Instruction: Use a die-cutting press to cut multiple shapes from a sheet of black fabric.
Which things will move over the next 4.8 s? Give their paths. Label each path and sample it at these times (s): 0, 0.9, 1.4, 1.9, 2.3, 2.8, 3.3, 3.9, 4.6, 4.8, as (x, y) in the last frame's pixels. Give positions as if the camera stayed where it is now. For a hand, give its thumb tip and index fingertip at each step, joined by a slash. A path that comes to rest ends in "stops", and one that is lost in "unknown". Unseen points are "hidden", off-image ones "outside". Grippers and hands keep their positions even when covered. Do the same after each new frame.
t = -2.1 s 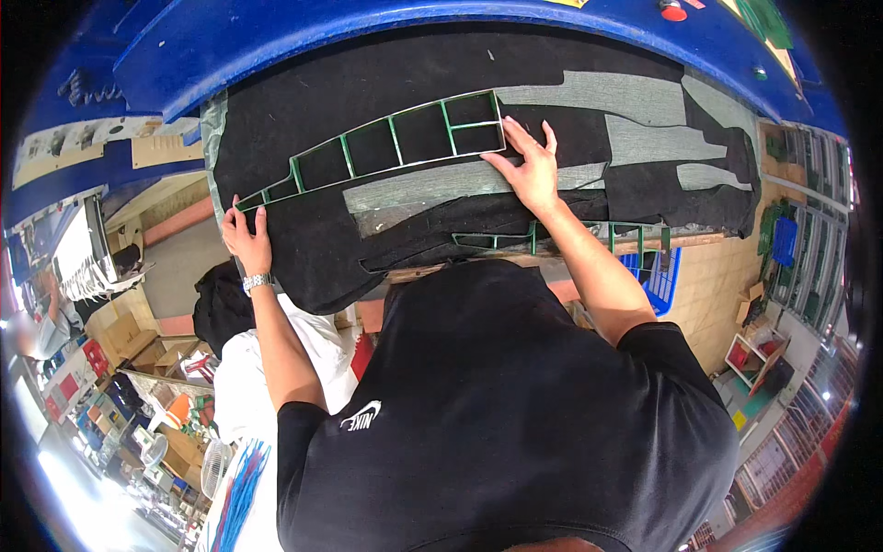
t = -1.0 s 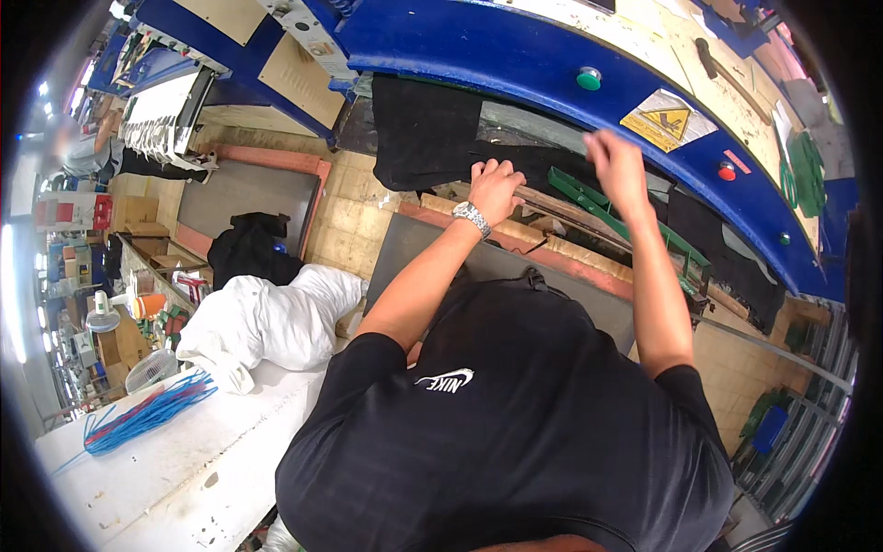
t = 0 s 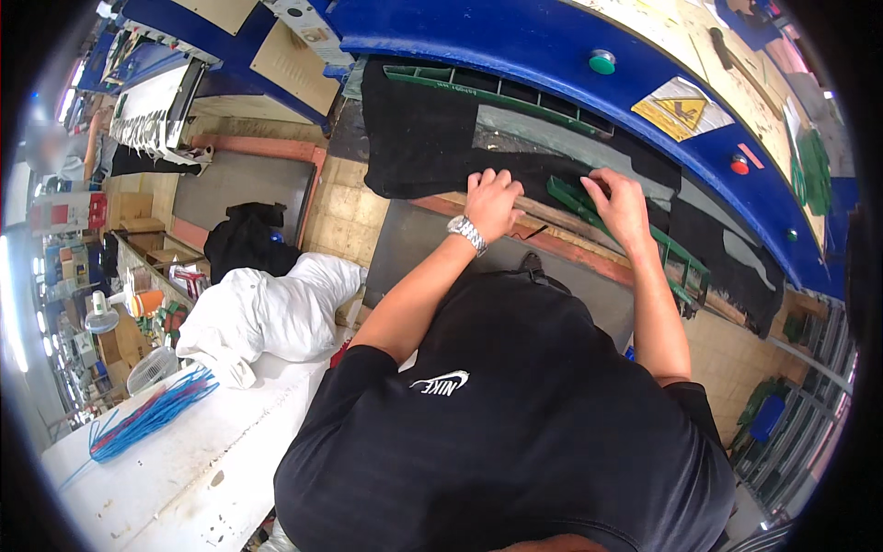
green ladder-shaped cutting die: (499, 97) (466, 159) (502, 150) (774, 116) (756, 86) (750, 75) (765, 91) (788, 119) stops
tapered black fabric cutout: hidden hidden (400, 214) (452, 194) outside (708, 65) stops
large black fabric sheet: (421, 117) (421, 117) (421, 117) (421, 117) (421, 117) (421, 117) (564, 148) (578, 157) (572, 162) (565, 155)
grey-green sliding cutting board: (545, 138) (592, 222) stops
left hand: (520, 213)/(519, 196) (453, 176)/(447, 186) (363, 219)/(372, 198) (439, 178)/(451, 150) unknown
right hand: (586, 183)/(593, 181) (512, 170)/(503, 150) (570, 219)/(581, 166) (781, 173)/(803, 150) (767, 120)/(779, 98) (762, 124)/(773, 114) (702, 264)/(706, 260) (712, 218)/(716, 224) (708, 218)/(712, 222) (711, 218)/(711, 235)

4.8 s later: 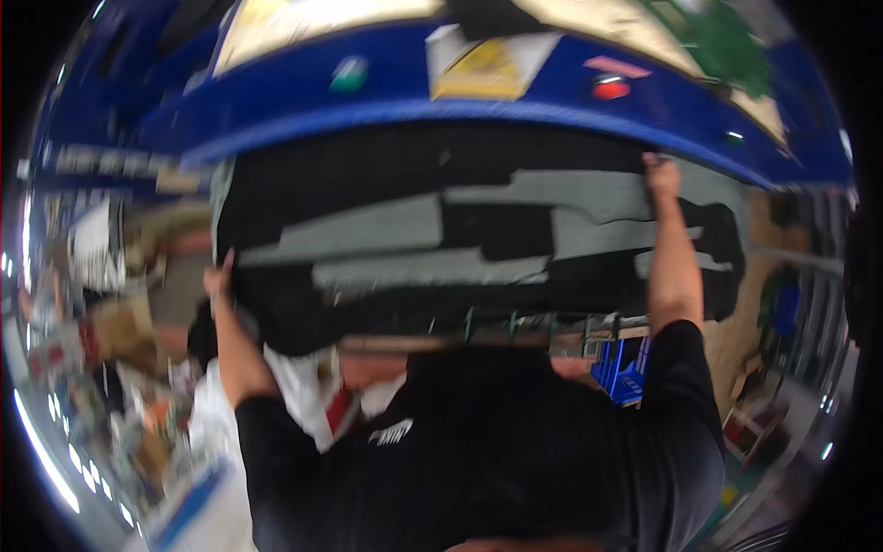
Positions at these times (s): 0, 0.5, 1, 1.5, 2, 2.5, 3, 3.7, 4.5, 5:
large black fabric sheet: (441, 159) (434, 177) (466, 177) (478, 174) (471, 171) (465, 181) (452, 171) (468, 196) stops
ragged black fabric offcut: (476, 301) (476, 301) (476, 301) (544, 288) (542, 284) (494, 287) (499, 281) (491, 284) stops
left hand: (232, 252)/(218, 273) (240, 269)/(234, 288) (248, 276)/(239, 297) (244, 271)/(241, 293) (244, 268)/(241, 290) (240, 272)/(237, 293) (237, 285)/(219, 285) (370, 315)/(349, 298) unknown
right hand: (642, 153)/(651, 171) (662, 196)/(674, 208) (668, 227)/(678, 237) (593, 252)/(614, 260) (572, 246)/(587, 252) (551, 306)/(562, 309) (666, 282)/(676, 283) (716, 262)/(717, 267) (655, 129)/(656, 127) (671, 170)/(672, 169)

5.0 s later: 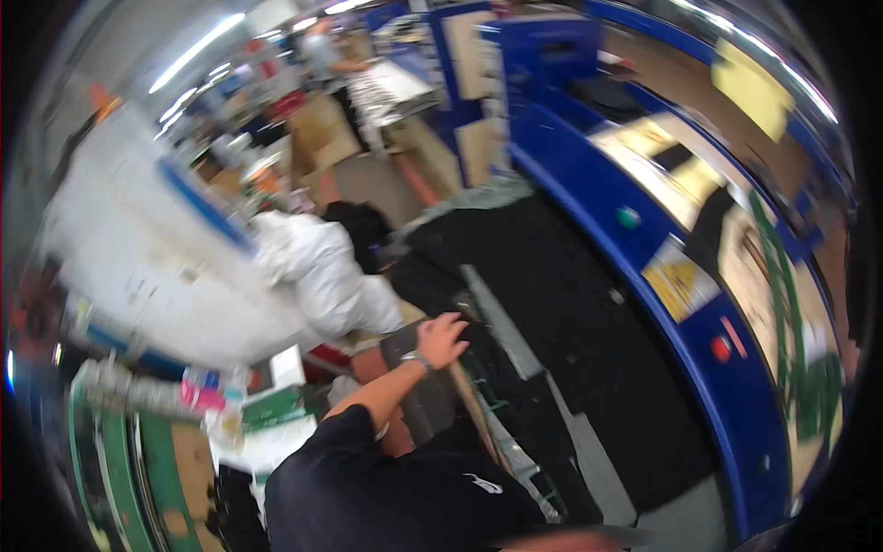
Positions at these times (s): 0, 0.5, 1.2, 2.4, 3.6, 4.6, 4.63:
large black fabric sheet: (593, 345) (602, 343) (618, 362) (625, 377) (643, 385) stops
left hand: (463, 346)/(462, 324) (438, 338)/(438, 315) (429, 326)/(433, 304) (645, 444)/(665, 427) (640, 435)/(660, 416) stops
right hand: (712, 454)/(714, 457) (704, 431)/(698, 441) (711, 458)/(712, 442) (717, 445)/(714, 438) (746, 505)/(753, 505) (743, 426)/(747, 426) (745, 428)/(749, 428)

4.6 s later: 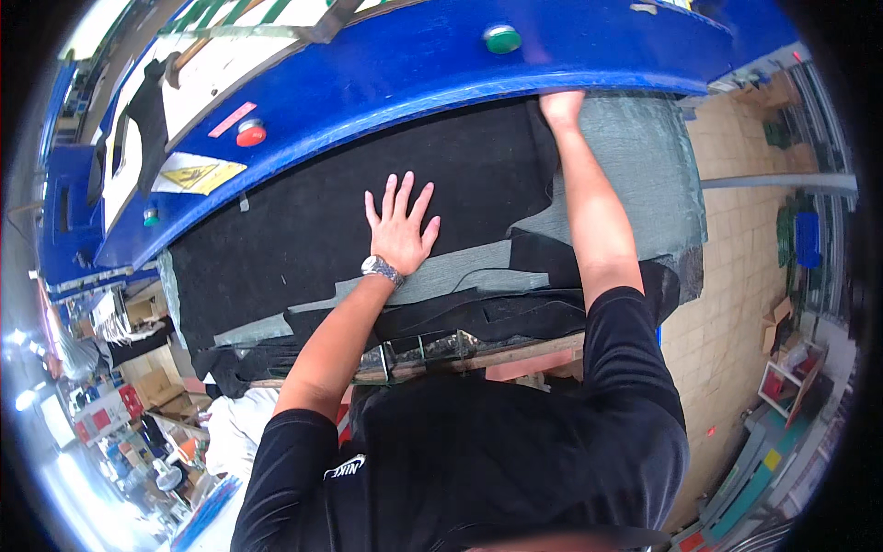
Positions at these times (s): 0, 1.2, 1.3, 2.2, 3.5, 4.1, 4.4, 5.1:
green ladder-shaped cutting die: (421, 352) hidden hidden hidden (353, 364) (346, 362) (348, 364) (367, 349)
large black fabric sheet: (359, 207) (328, 214) (336, 220) (383, 199) (371, 207) stops
left hand: (429, 222)/(422, 188) (457, 258)/(444, 227) (460, 255)/(447, 240) (472, 269)/(469, 258) (247, 338)/(249, 332) (243, 333)/(243, 326) (244, 345)/(246, 338) (248, 365)/(249, 358)
right hand: (527, 65)/(534, 58) (596, 109)/(615, 118) (597, 109)/(612, 114) (625, 129)/(634, 134) (411, 377)/(415, 372) (411, 362)/(404, 336) (404, 362)/(391, 342) (401, 317)/(409, 313)

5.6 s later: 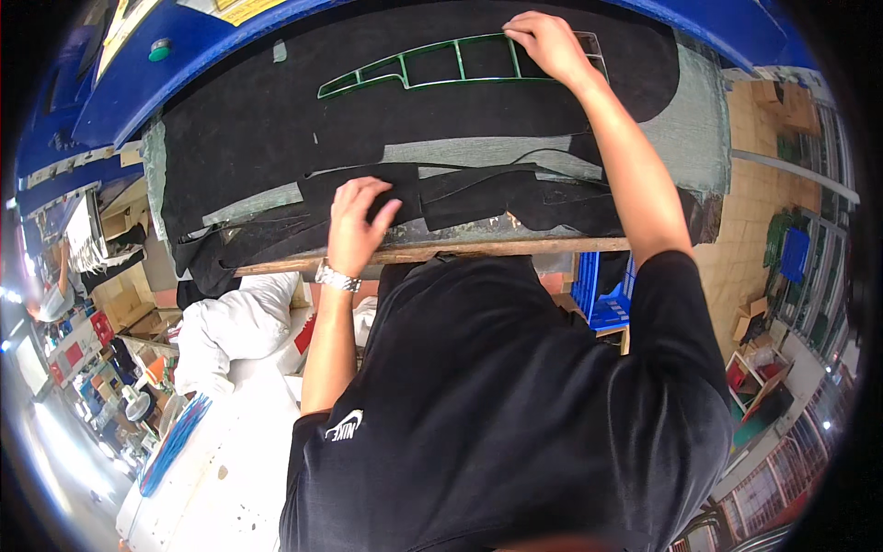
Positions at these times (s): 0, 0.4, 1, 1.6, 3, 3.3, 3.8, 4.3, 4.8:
green ladder-shaped cutting die: (469, 61) (481, 66) (481, 66) (481, 66) (481, 66) (481, 66) (481, 66) (481, 66) (506, 91)
large black fabric sheet: (407, 103) (407, 103) (407, 103) (392, 93) (412, 103) (443, 110) (473, 117) stops
ragged black fabric offcut: (435, 197) (454, 197) (434, 219) (434, 219) (434, 219) (434, 219) (473, 226) (465, 220) (437, 215)
left hand: (394, 206)/(386, 185) (395, 216)/(412, 184) (359, 192)/(348, 179) (327, 164)/(335, 166) (349, 162)/(354, 174) (356, 181)/(364, 194) (421, 172)/(415, 169) (415, 163)/(405, 149) (362, 113)/(341, 102)
right hand: (518, 36)/(521, 32) (624, 175)/(643, 156) (669, 138)/(672, 145) (662, 71)/(677, 78) (689, 120)/(697, 128) (691, 125)/(700, 133) (607, 207)/(625, 187) (634, 249)/(645, 245) (601, 130)/(619, 93)

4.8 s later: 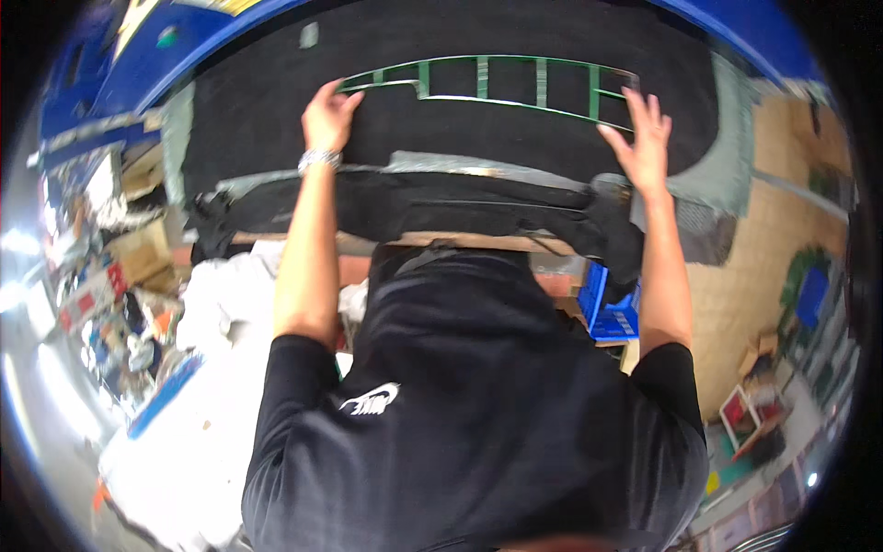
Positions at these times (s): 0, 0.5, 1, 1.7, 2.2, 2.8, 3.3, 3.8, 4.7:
green ladder-shaped cutting die: (490, 80) (473, 123) (472, 128) (483, 128) (352, 162) (653, 169) (477, 117) (469, 121) (490, 114)
left hand: (358, 99)/(339, 87) (326, 142)/(321, 134) (336, 156)/(323, 149) (335, 151)/(321, 133) (453, 166)/(505, 54) (388, 206)/(395, 192) (365, 156)/(353, 133) (376, 155)/(354, 135) (367, 155)/(345, 143)
right hand: (603, 127)/(624, 89) (593, 159)/(609, 124) (591, 161)/(609, 124) (595, 172)/(625, 126) (678, 148)/(635, 147) (668, 112)/(674, 66) (499, 132)/(433, 101) (596, 141)/(621, 111) (630, 142)/(638, 130)

